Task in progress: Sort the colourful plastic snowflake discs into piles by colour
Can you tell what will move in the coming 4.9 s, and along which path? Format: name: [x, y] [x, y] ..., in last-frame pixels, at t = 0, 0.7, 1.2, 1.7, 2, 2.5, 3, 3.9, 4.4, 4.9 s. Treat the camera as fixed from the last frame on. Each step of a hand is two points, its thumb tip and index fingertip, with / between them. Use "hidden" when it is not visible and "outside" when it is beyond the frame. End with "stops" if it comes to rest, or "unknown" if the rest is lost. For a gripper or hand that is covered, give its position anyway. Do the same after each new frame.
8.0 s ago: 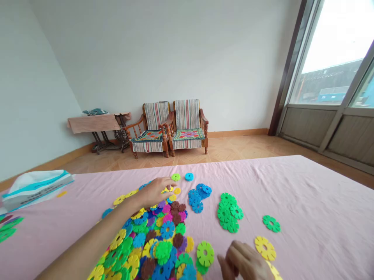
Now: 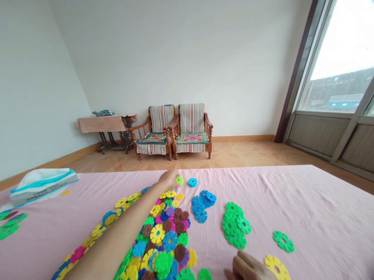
green snowflake disc: hidden hidden hidden hidden hidden hidden hidden hidden outside [206, 264]

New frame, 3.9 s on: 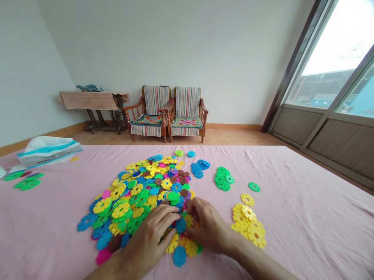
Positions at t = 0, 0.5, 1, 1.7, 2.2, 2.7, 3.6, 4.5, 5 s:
green snowflake disc: hidden [185, 213] [204, 191] [247, 183] [234, 181] [234, 181] [234, 181] [234, 181] hidden
green snowflake disc: hidden hidden hidden hidden hidden [173, 229] [176, 228] [176, 227] [224, 174]
left hand: [172, 228]/[184, 220] [170, 228]/[183, 210] [174, 229]/[184, 216] [172, 229]/[184, 220] [156, 211]/[167, 210] [149, 201]/[156, 202] stops
right hand: [190, 232]/[189, 217] [196, 219]/[190, 215] [212, 192]/[211, 192] [250, 182]/[250, 180] [191, 208]/[184, 205] [188, 221]/[180, 216] [177, 239]/[175, 224] [180, 240]/[175, 221] [224, 171]/[222, 173]

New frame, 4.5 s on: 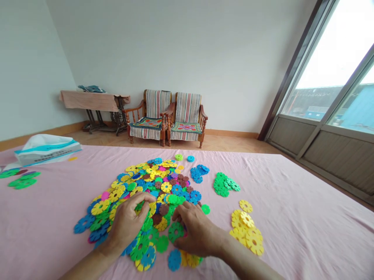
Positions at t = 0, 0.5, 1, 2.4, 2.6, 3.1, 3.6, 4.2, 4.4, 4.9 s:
green snowflake disc: [176, 231] [224, 180] [223, 179] hidden hidden hidden hidden hidden hidden hidden
green snowflake disc: hidden [176, 210] [176, 210] [230, 180] [226, 182] [226, 182] [226, 182] [226, 182] [226, 182] hidden
green snowflake disc: hidden hidden hidden hidden hidden hidden hidden [167, 218] [176, 211] [227, 182]
right hand: [179, 245]/[174, 225] [223, 176]/[221, 178] [204, 192]/[201, 195] [233, 176]/[230, 176] [232, 175]/[229, 174] [174, 224]/[160, 227] [163, 233]/[165, 215] [164, 233]/[161, 210] [186, 206]/[183, 205] [231, 176]/[229, 176]

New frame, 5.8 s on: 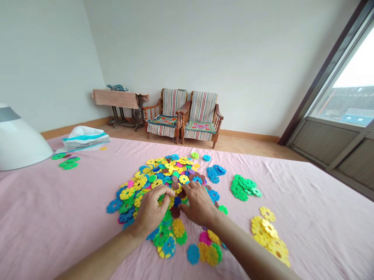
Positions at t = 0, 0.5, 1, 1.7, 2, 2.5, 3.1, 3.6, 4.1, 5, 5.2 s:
green snowflake disc: [185, 202] [186, 204] [201, 194] [239, 185] [245, 185] [245, 185] [245, 185] [245, 185] [245, 185] hidden hidden
green snowflake disc: hidden hidden hidden hidden hidden hidden hidden [206, 207] [206, 207] [251, 181] [251, 181]
left hand: [168, 194]/[174, 197] [168, 195]/[174, 198] [169, 193]/[174, 197] [163, 188]/[169, 190] [149, 176]/[154, 177] [150, 178]/[154, 179] [119, 238]/[133, 195] [163, 221]/[167, 192] [179, 212]/[182, 187] [171, 196]/[173, 191] [169, 196]/[172, 191]
right hand: [181, 206]/[182, 193] [183, 213]/[184, 200] [207, 199]/[210, 203] [234, 181]/[232, 183] [155, 259]/[151, 233] [166, 222]/[163, 218] [198, 274]/[186, 223] [207, 216]/[205, 205] [208, 213]/[207, 205] [225, 190]/[222, 190] [206, 201]/[198, 190]

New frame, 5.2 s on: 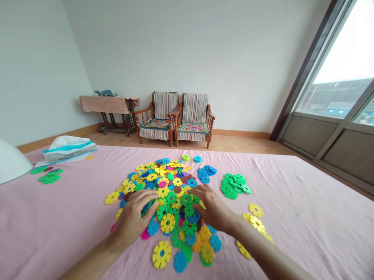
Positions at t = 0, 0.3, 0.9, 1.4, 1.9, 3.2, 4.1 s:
green snowflake disc: hidden hidden hidden hidden [197, 208] [213, 193] [237, 182]
right hand: [195, 204]/[187, 194] [187, 207]/[184, 208] [193, 209]/[190, 211] [189, 201]/[192, 213] [237, 175]/[234, 174] [213, 193]/[211, 192] [197, 210]/[190, 201]

